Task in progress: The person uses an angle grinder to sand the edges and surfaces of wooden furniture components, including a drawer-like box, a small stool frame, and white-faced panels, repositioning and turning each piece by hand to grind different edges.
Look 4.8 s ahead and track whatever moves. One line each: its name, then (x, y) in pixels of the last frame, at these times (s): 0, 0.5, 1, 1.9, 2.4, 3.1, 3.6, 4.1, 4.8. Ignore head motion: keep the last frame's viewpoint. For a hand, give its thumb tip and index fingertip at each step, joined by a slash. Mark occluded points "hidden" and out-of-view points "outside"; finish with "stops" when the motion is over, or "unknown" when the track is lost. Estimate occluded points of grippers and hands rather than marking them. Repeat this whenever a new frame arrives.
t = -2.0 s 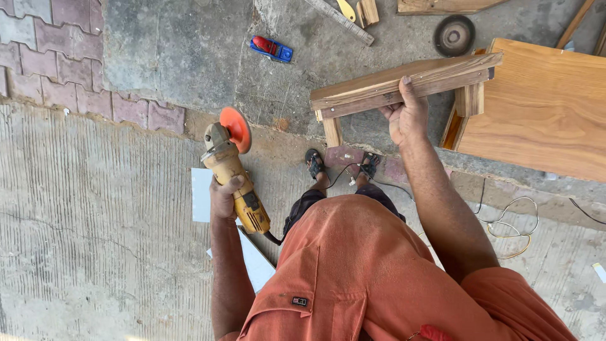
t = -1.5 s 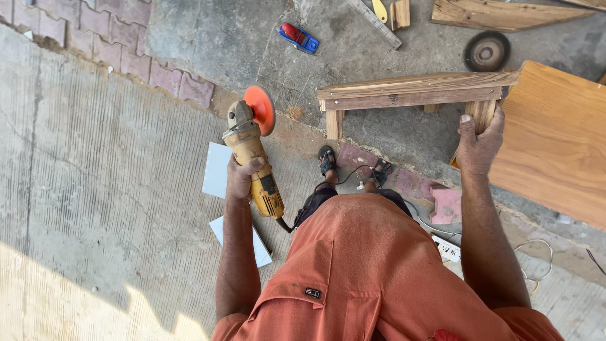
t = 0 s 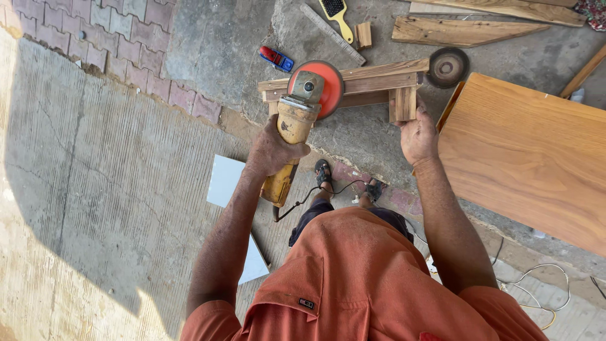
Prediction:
yellow angle grinder with orange disc: (294, 128) (346, 104) (328, 102) (215, 164) (188, 156) (236, 125) (241, 118) (241, 122) (295, 130)
small wooden stool with wood-grain top: (348, 87) (329, 89) (338, 80) (356, 110) (328, 87) (343, 104) (345, 104) (343, 105) (336, 103)
left hand: (306, 152)/(286, 124) (354, 133)/(335, 95) (336, 128)/(319, 95) (225, 167)/(221, 157) (199, 164)/(193, 146) (248, 140)/(235, 119) (253, 137)/(240, 115) (252, 140)/(240, 116) (300, 157)/(289, 118)
right hand: (422, 103)/(407, 83) (413, 101)/(402, 75) (413, 96)/(402, 71) (314, 102)/(318, 96) (408, 94)/(395, 85) (411, 125)/(401, 111) (409, 125)/(399, 113) (408, 127)/(400, 115) (406, 121)/(398, 113)

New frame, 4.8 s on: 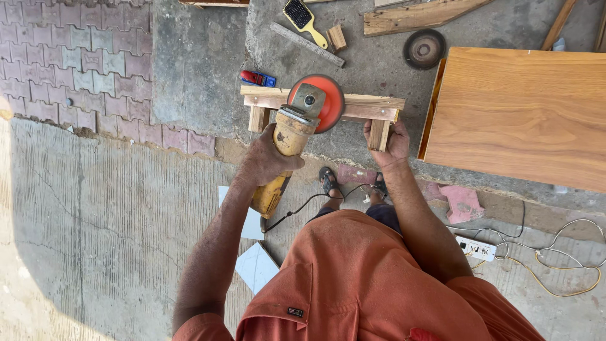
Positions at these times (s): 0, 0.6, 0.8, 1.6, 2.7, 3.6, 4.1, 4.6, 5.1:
yellow angle grinder with orange disc: (291, 140) (339, 132) (328, 131) (226, 182) (224, 191) (214, 197) (215, 191) (246, 169) (258, 151)
small wooden stool with wood-grain top: (324, 106) (320, 104) (318, 106) (340, 112) (346, 104) (324, 75) (372, 111) (356, 125) (358, 125)
left hand: (301, 165)/(282, 131) (343, 164)/(330, 121) (334, 159)/(319, 122) (241, 192)/(229, 174) (234, 197)/(227, 183) (223, 203)/(219, 190) (230, 204)/(221, 183) (262, 186)/(245, 166) (273, 170)/(254, 145)
right hand: (397, 108)/(386, 102) (397, 105)/(385, 96) (399, 107)/(387, 99) (419, 112)/(391, 111) (342, 117)/(322, 86) (352, 59)/(351, 33) (403, 127)/(416, 110) (409, 123)/(416, 116) (416, 119)/(418, 115)

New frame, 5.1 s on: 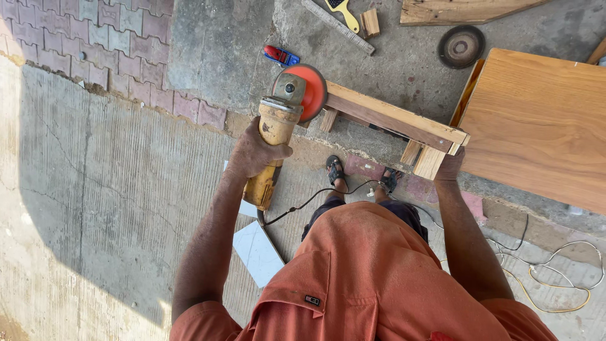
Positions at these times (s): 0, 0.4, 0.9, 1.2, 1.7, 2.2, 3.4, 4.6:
yellow angle grinder with orange disc: (276, 133) (295, 135) (337, 151) (371, 156) (381, 151) (251, 129) (211, 170) (276, 127)
small wooden stool with wood-grain top: (381, 118) (378, 118) (373, 112) (368, 109) (370, 113) (382, 112) (374, 85) (383, 111)
left hand: (289, 154)/(273, 126) (306, 161)/(290, 130) (344, 179)/(330, 135) (374, 186)/(364, 141) (389, 181)/(370, 134) (267, 142)/(251, 121) (225, 181)/(217, 158) (290, 147)/(276, 122)
right hand: (443, 120)/(445, 116) (440, 120)/(442, 117) (418, 128)/(443, 112) (431, 124)/(445, 110) (428, 122)/(449, 108) (448, 117)/(447, 109) (424, 94)/(448, 72) (452, 111)/(446, 105)

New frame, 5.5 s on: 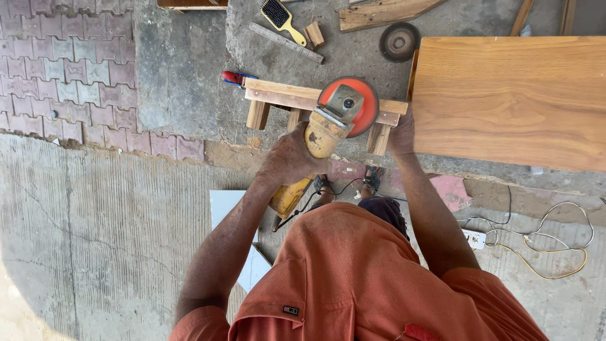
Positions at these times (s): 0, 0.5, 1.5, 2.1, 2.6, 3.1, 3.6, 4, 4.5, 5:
yellow angle grinder with orange disc: (320, 142) (343, 138) (203, 144) (234, 135) (249, 139) (257, 159) (209, 200) (219, 207) (228, 198) (243, 187)
small wooden stool with wood-grain top: (324, 104) (322, 107) (343, 101) (345, 104) (344, 100) (342, 102) (331, 114) (352, 108) (384, 103) (427, 138)
left hand: (330, 169)/(312, 128) (347, 167)/(332, 123) (219, 152)/(204, 135) (248, 153)/(230, 131) (261, 159)/(241, 132) (268, 182)/(251, 153) (223, 205)/(215, 193) (230, 209)/(226, 198) (236, 202)/(232, 191) (250, 191)/(248, 174)
right hand: (370, 108)/(384, 97) (366, 114)/(386, 91) (416, 81)/(405, 74) (423, 86)/(408, 78) (418, 82)/(404, 75) (401, 96)/(401, 79) (359, 135)/(341, 129) (380, 101)/(370, 99) (485, 136)/(468, 120) (572, 190)/(566, 158)

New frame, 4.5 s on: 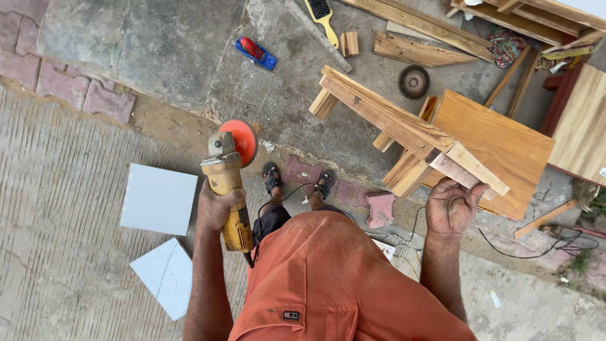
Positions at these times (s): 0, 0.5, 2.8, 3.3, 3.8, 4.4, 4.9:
yellow angle grinder with orange disc: (227, 185) (246, 176) (306, 173) (293, 193) (271, 194) (230, 168) (208, 159)
small wooden stool with wood-grain top: (412, 135) (445, 176) outside outside outside hidden hidden
small wooden stool with white top: (573, 11) (573, 11) (573, 11) outside (572, 26) (509, 36) (368, 107)
left hand: (241, 192)/(229, 177) (257, 182)/(251, 163) (320, 177)/(302, 166) (307, 196)/(290, 188) (283, 201)/(271, 190) (241, 172)/(236, 160) (221, 168)/(209, 149)
right hand: (489, 186)/(480, 171) (539, 236)/(537, 214) outside outside/(569, 3) (583, 37)/(577, 32) (499, 62)/(527, 17) (352, 118)/(356, 79)

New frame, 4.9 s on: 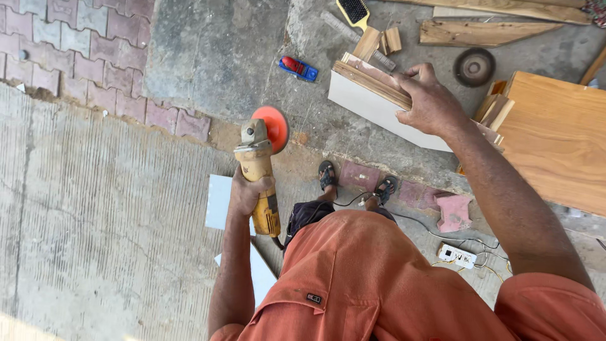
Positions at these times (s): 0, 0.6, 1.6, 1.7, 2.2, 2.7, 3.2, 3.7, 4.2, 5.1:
yellow angle grinder with orange disc: (259, 172) (275, 149) (295, 133) (300, 134) (339, 150) (324, 137) (356, 154) (412, 161) (313, 130) (263, 172)
small wooden stool with white top: (409, 106) (405, 111) (403, 113) (402, 112) (398, 111) (401, 112) (384, 111) (379, 107) (396, 116) (408, 96)
left hand: (270, 180)/(260, 163) (289, 170)/(273, 143) (308, 157)/(292, 127) (312, 159)/(295, 129) (346, 178)/(329, 139) (330, 166)/(316, 134) (364, 180)/(347, 144) (412, 193)/(400, 143) (324, 152)/(306, 122) (273, 175)/(263, 164)
right hand: (397, 118)/(397, 78) (444, 153)/(463, 111) (449, 149)/(492, 119) (448, 149)/(492, 119) (447, 147)/(491, 118) (450, 149)/(488, 118) (435, 151)/(451, 130) (430, 147)/(443, 131) (439, 150)/(455, 130) (389, 104)/(407, 72)

